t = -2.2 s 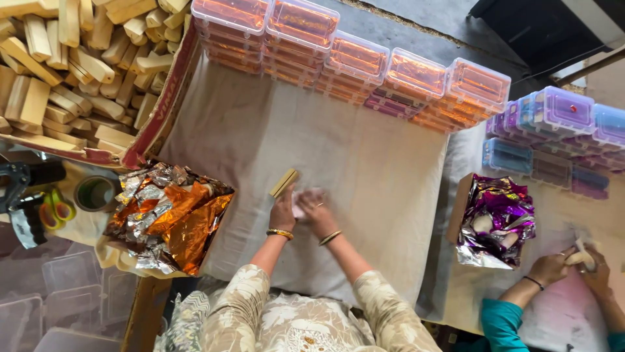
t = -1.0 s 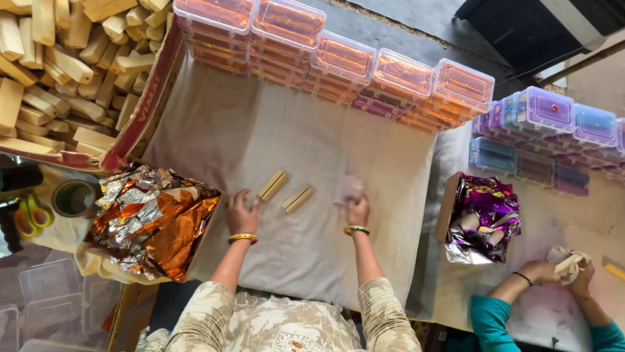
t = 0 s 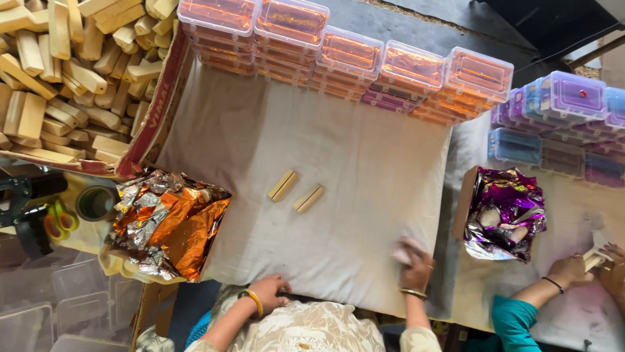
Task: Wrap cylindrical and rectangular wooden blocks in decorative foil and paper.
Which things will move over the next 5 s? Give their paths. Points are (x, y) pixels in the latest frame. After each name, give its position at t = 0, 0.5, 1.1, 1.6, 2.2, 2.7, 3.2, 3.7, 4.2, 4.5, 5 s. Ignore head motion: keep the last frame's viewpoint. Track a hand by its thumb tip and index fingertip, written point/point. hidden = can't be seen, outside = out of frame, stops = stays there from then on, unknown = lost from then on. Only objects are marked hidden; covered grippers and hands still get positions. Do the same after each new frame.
pale pink wiping cloth: (405, 252) (302, 200) (319, 199) (325, 212) (335, 200) (328, 196) (324, 185) (350, 215) (322, 205) (330, 200) (337, 196)
left hand: (286, 304)/(288, 292) (294, 201)/(293, 190) (301, 210)/(299, 206) (312, 228)/(316, 222) (312, 212)/(311, 205) (315, 216)/(309, 208) (312, 218)/(311, 204) (311, 214)/(320, 189) (311, 211)/(308, 203) stops
right hand: (408, 258)/(404, 244) (311, 202)/(300, 195) (328, 214)/(322, 193) (333, 225)/(327, 211) (343, 216)/(341, 198) (335, 208)/(331, 190) (327, 197)/(328, 179) (350, 231)/(352, 214) (325, 214)/(320, 195) (340, 211)/(333, 189) (340, 211)/(341, 190)

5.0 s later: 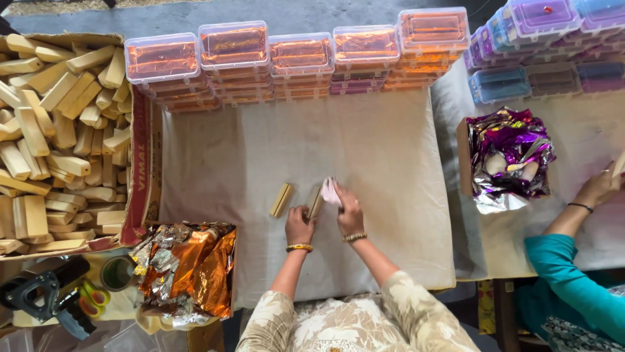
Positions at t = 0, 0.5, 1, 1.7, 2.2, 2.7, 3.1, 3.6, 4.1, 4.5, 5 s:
pale pink wiping cloth: (331, 192) (317, 195) (313, 199) (288, 193) (279, 194) (273, 199) (283, 216) (322, 188) (275, 190) (282, 204) (287, 212)
left hand: (315, 218)/(307, 208) (313, 217)/(305, 214) (315, 218)/(305, 212) (278, 218)/(270, 211) (283, 216)/(273, 211) (278, 216)/(276, 217) (275, 215)/(276, 207) (282, 205)/(279, 197) (281, 212)/(273, 206) stops
right hand: (339, 205)/(333, 185) (327, 206)/(311, 192) (318, 211)/(305, 198) (307, 203)/(291, 191) (296, 202)/(277, 190) (287, 207)/(278, 189) (298, 228)/(285, 208) (328, 202)/(326, 185) (289, 200)/(272, 189) (288, 216)/(282, 200) (294, 224)/(296, 202)

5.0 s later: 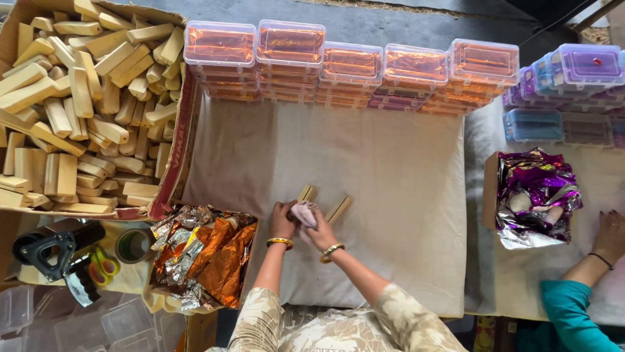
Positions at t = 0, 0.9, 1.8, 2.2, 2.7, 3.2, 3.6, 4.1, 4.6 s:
grooved pale wooden block: (338, 210) (338, 203) (322, 208) (326, 205) (331, 200) (333, 199) (333, 197) (333, 200) (334, 207)
grooved pale wooden block: (304, 198) (312, 207) (317, 213) (324, 211) (329, 206) (331, 205) (331, 205) (331, 206) (332, 213)
pale pink wiping cloth: (305, 213) (382, 198) stops
left hand: (299, 216)/(295, 202) (312, 220)/(304, 208) (311, 209)/(308, 191) (314, 208)/(314, 193) (317, 207)/(317, 190) (321, 206)/(321, 191) (320, 204)/(320, 188) (318, 206)/(320, 195) (322, 216)/(320, 203)
right hand: (309, 226)/(314, 205) (341, 210)/(338, 200) (331, 221)/(330, 204) (337, 220)/(335, 204) (347, 211)/(345, 195) (345, 212)/(346, 194) (344, 211)/(346, 192) (345, 209)/(346, 194) (345, 218)/(348, 207)

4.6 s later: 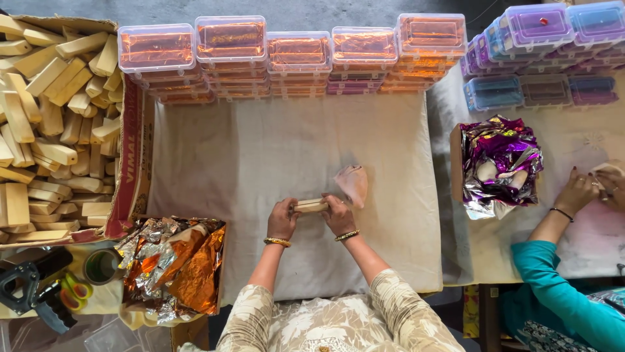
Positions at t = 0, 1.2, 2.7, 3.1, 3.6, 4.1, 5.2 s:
grooved pale wooden block: (311, 202) (306, 170) stops
grooved pale wooden block: (311, 208) (306, 176) stops
orange and silver foil sheet: hidden hidden hidden hidden hidden (178, 269) (254, 233)
left hand: (300, 213)/(295, 200) (293, 180)/(295, 166) (212, 242)/(206, 226) (82, 186)/(73, 176) (94, 144)/(77, 150) (143, 232)/(145, 228) (187, 270)/(183, 245)
right hand: (322, 212)/(324, 200) (317, 179)/(315, 164) (353, 213)/(364, 188) (345, 240)/(349, 213) (341, 251)/(345, 224) (245, 239)/(234, 223) (300, 228)/(295, 228)

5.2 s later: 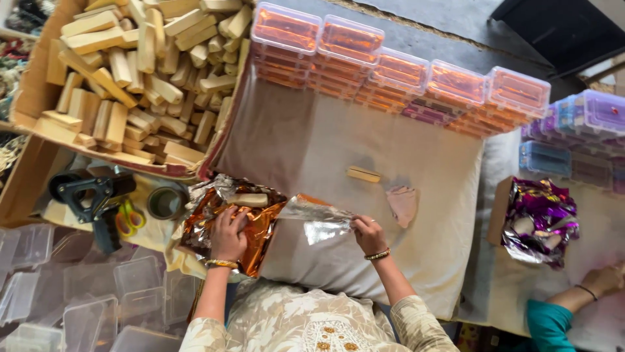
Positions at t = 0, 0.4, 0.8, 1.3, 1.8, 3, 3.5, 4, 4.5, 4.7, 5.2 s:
grooved pale wooden block: (364, 173) (364, 173) (364, 173) (360, 173) (370, 169) (351, 216) (348, 216) (351, 213) (351, 213) (351, 212) (350, 207)
grooved pale wooden block: (363, 177) (363, 177) (363, 177) (358, 177) (368, 172) (348, 223) (346, 220) (349, 218) (350, 217) (349, 216) (348, 213)
orange and silver foil sheet: (317, 217) (358, 201) (355, 205) (344, 209) (345, 211) (349, 192) (349, 188) stops
left hand: (240, 233)/(246, 208) (281, 213)/(287, 205) (346, 226)/(352, 214) (347, 228)/(352, 210) (347, 237)/(356, 211) (335, 207)/(348, 190) (336, 209)/(348, 198) (339, 229)/(346, 209) (337, 222)/(345, 211) (338, 220)/(342, 210) (335, 216)/(340, 204)
right hand: (355, 226)/(352, 224) (359, 239)/(356, 237) (363, 246)/(359, 238) (369, 182)/(365, 168) (375, 179)/(373, 164) (359, 226)/(360, 214) (354, 222)/(353, 211) (357, 220)/(353, 206) (360, 219)/(358, 210) stops

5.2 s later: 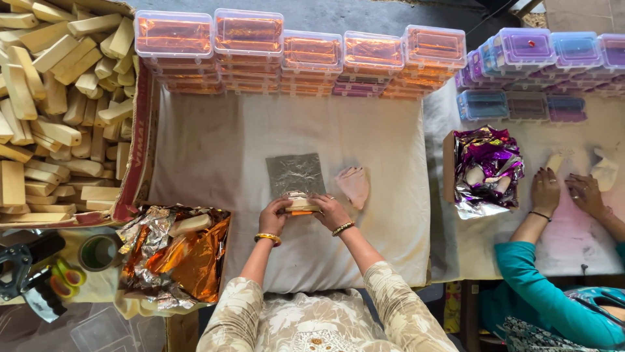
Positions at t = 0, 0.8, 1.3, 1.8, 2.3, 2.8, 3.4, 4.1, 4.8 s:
left hand: (289, 214)/(290, 201) (287, 212)/(284, 208) (288, 214)/(289, 198) (295, 214)/(295, 205) (297, 214)/(294, 205) (295, 211)/(295, 203) (294, 210)/(294, 202) (295, 201)/(294, 197) (294, 201)/(295, 191)
right hand: (313, 214)/(308, 199) (313, 215)/(309, 199) (316, 215)/(309, 200) (315, 215)/(310, 200) (314, 215)/(315, 201) (314, 215)/(316, 203) (313, 213)/(311, 203) (314, 206)/(310, 198) (314, 201)/(311, 192)

